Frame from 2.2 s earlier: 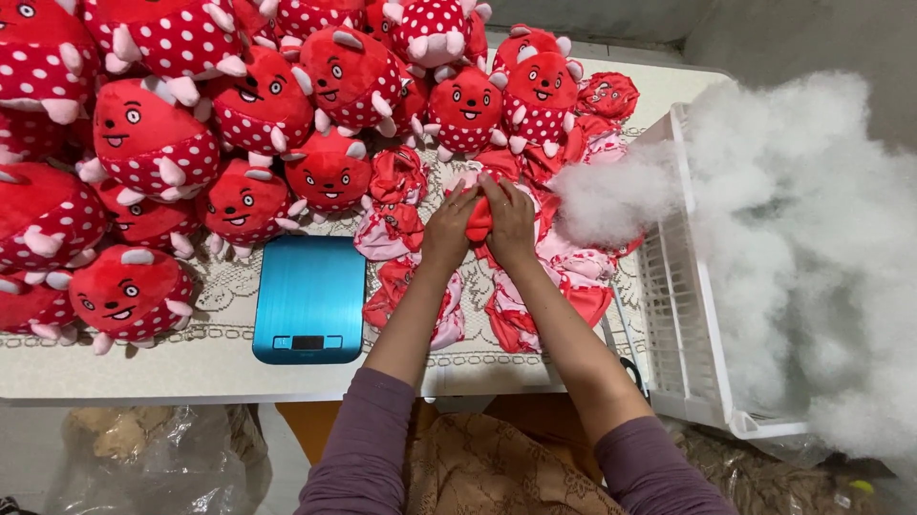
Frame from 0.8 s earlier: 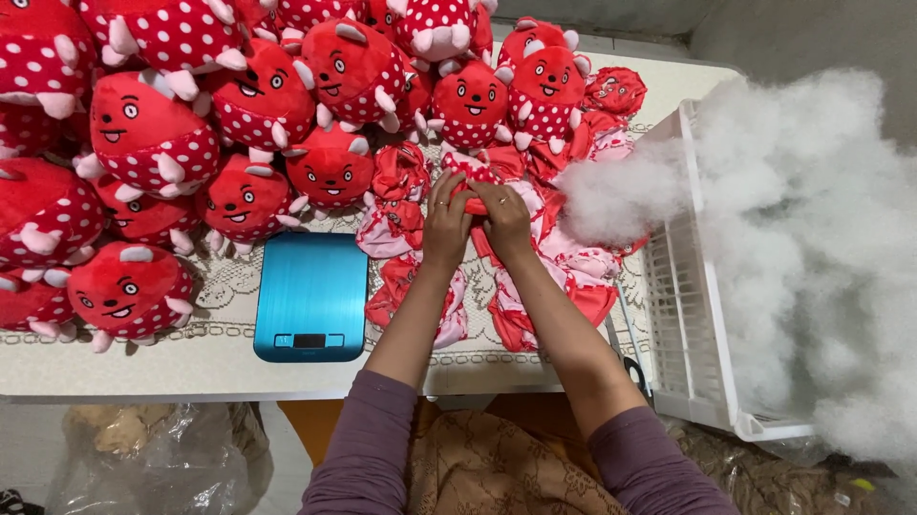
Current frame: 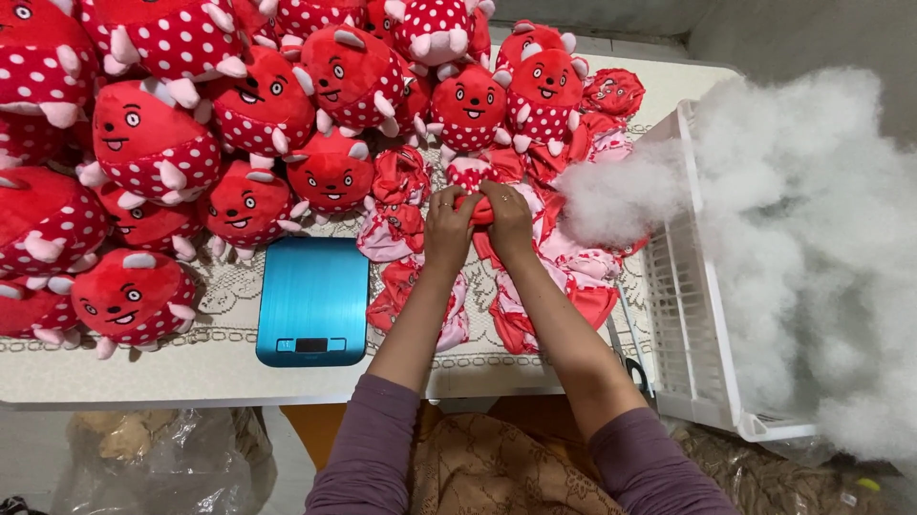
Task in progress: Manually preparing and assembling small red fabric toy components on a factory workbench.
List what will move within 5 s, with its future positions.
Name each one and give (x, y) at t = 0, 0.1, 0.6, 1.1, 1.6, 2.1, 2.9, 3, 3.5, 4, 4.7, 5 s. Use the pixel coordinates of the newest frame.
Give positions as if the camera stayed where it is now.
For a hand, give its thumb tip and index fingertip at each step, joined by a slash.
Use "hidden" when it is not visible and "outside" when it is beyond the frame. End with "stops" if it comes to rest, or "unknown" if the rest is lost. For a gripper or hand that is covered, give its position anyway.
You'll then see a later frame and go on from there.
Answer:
left hand: (475, 214)/(477, 197) (478, 213)/(479, 200) (482, 207)/(486, 192) (487, 209)/(491, 180) (482, 209)/(485, 187) (473, 204)/(471, 204) (469, 203)/(472, 190) (468, 205)/(473, 184) (466, 205)/(471, 188) (464, 207)/(472, 186) (472, 216)/(471, 196) (472, 213)/(471, 188)
right hand: (488, 197)/(480, 187) (489, 199)/(482, 182) (494, 198)/(488, 175) (483, 197)/(478, 179) (494, 192)/(487, 169) (493, 204)/(479, 175) (486, 198)/(477, 184) (489, 201)/(473, 172) (484, 203)/(474, 181) (488, 206)/(478, 183) (486, 209)/(477, 171) (484, 202)/(481, 187)

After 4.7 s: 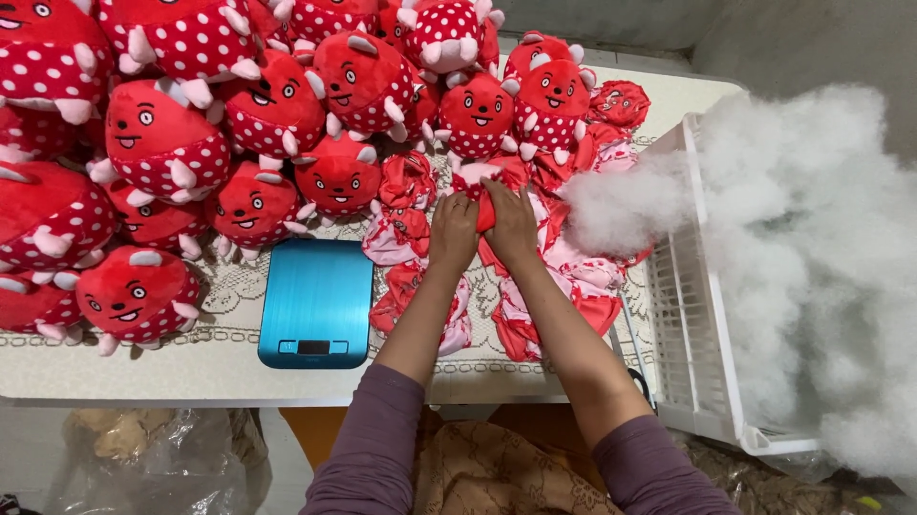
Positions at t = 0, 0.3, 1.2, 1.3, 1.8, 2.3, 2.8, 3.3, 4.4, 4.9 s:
left hand: (475, 223)/(476, 202) (476, 220)/(476, 194) (467, 215)/(475, 176) (466, 215)/(474, 177) (460, 214)/(458, 175) (461, 213)/(457, 172) (471, 206)/(482, 184) (460, 208)/(469, 174) (478, 204)/(488, 180) (485, 224)/(490, 176)
right hand: (490, 216)/(482, 178) (488, 208)/(486, 193) (480, 215)/(483, 201) (480, 220)/(486, 213) (481, 220)/(495, 223) (477, 215)/(479, 206) (488, 177)/(482, 158) (483, 199)/(476, 178) (501, 215)/(487, 178) (497, 223)/(488, 188)

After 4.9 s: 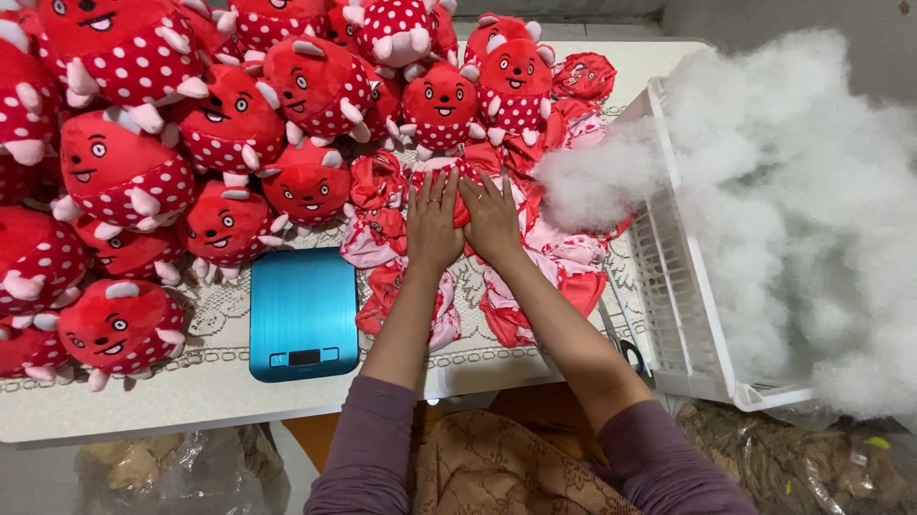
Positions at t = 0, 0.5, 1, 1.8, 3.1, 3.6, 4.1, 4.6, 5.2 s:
left hand: (459, 218)/(456, 169) (504, 193)/(508, 164) (527, 186)/(537, 175) (507, 195)/(499, 178) (439, 200)/(431, 168) (445, 204)/(443, 172) (442, 207)/(437, 169) (446, 213)/(459, 177) (441, 214)/(446, 177)
right hand: (472, 216)/(458, 181) (555, 189)/(567, 142) (543, 211)/(541, 162) (504, 200)/(492, 169) (441, 198)/(436, 178) (443, 172)/(442, 161) (450, 202)/(447, 193) (458, 162)/(455, 157) (460, 189)/(459, 187)

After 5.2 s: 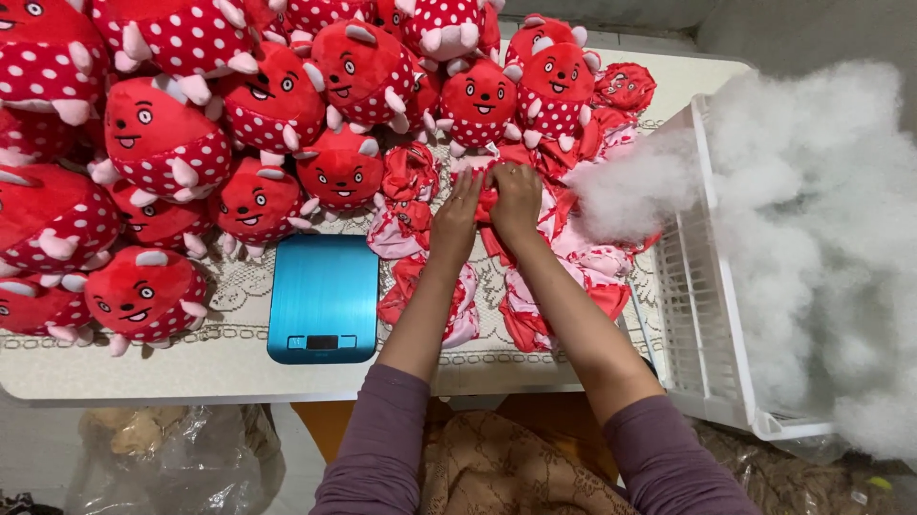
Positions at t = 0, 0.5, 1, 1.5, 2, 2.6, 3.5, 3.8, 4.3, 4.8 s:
left hand: (471, 210)/(481, 173) (482, 220)/(488, 174) (471, 205)/(477, 175) (481, 209)/(489, 186) (485, 210)/(484, 181) (479, 214)/(485, 177) (501, 193)/(491, 159) (564, 207)/(579, 162) (557, 195)/(559, 192) (572, 191)/(568, 187)
right hand: (493, 187)/(492, 184) (494, 186)/(486, 163) (500, 196)/(493, 164) (505, 195)/(492, 184) (501, 191)/(498, 196) (496, 191)/(491, 186) (565, 198)/(578, 149) (580, 203)/(581, 171) (573, 211)/(602, 163) (580, 186)/(585, 184)

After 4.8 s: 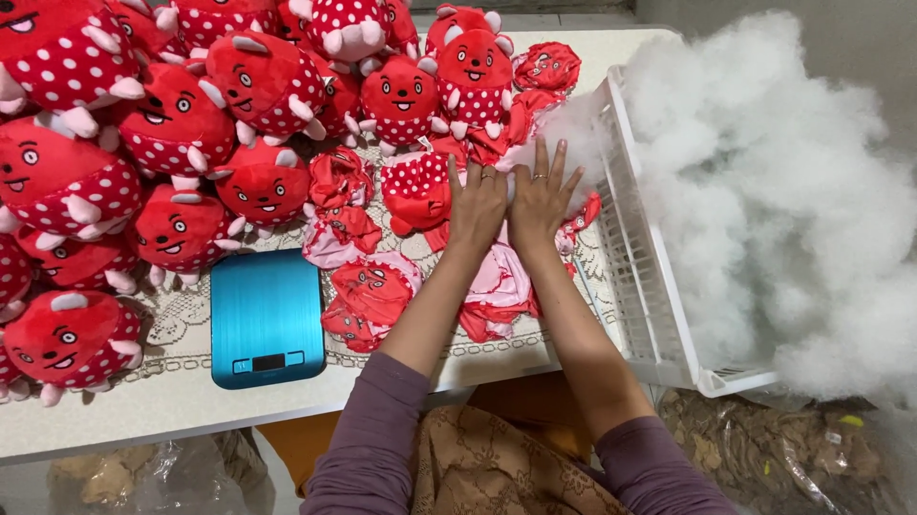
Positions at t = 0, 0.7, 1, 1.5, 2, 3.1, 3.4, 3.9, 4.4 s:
small tuft of white stuffing: (509, 176) (465, 187) (437, 184) (419, 207) hidden hidden hidden hidden hidden
left hand: (505, 178)/(500, 174) (456, 195)/(443, 175) (424, 213)/(411, 167) (411, 200)/(395, 165) (417, 202)/(413, 172) (415, 210)/(426, 176) (404, 205)/(404, 169) (405, 205)/(410, 176) (402, 202)/(406, 169)
right hand: (514, 172)/(519, 169) (457, 195)/(457, 159) (450, 190)/(445, 156) (424, 215)/(416, 207) (425, 191)/(411, 162) (421, 171)/(410, 152) (433, 203)/(408, 160) (414, 175)/(400, 157) (429, 205)/(403, 179)

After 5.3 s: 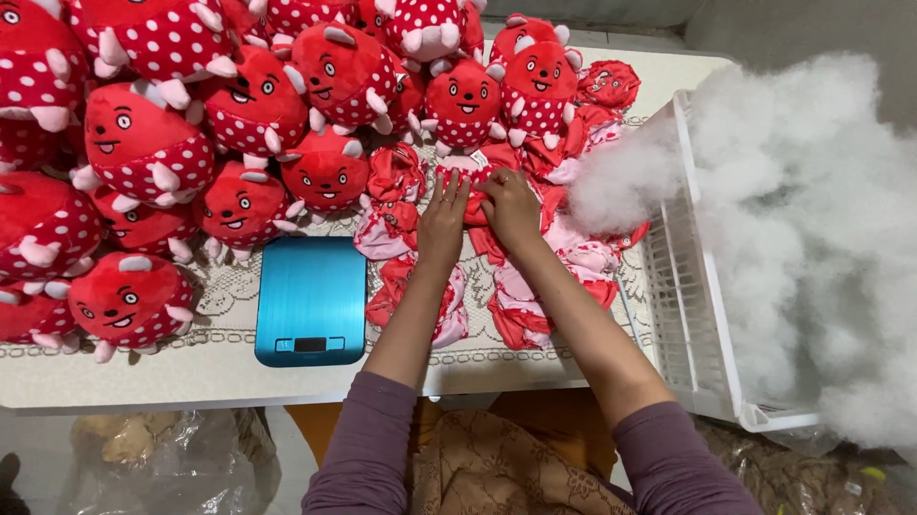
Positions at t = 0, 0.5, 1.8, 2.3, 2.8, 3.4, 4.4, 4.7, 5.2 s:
left hand: (454, 206)/(467, 178) (458, 206)/(468, 173) (474, 211)/(478, 183) (474, 207)/(473, 183) (472, 211)/(478, 181) (458, 218)/(462, 181) (463, 205)/(471, 179) (464, 221)/(477, 172) (562, 204)/(574, 164)
right hand: (483, 203)/(477, 188) (483, 188)/(474, 172) (491, 194)/(477, 173) (489, 196)/(481, 195) (493, 197)/(480, 192) (482, 200)/(481, 202) (486, 205)/(477, 192) (512, 200)/(503, 180) (581, 189)/(583, 155)

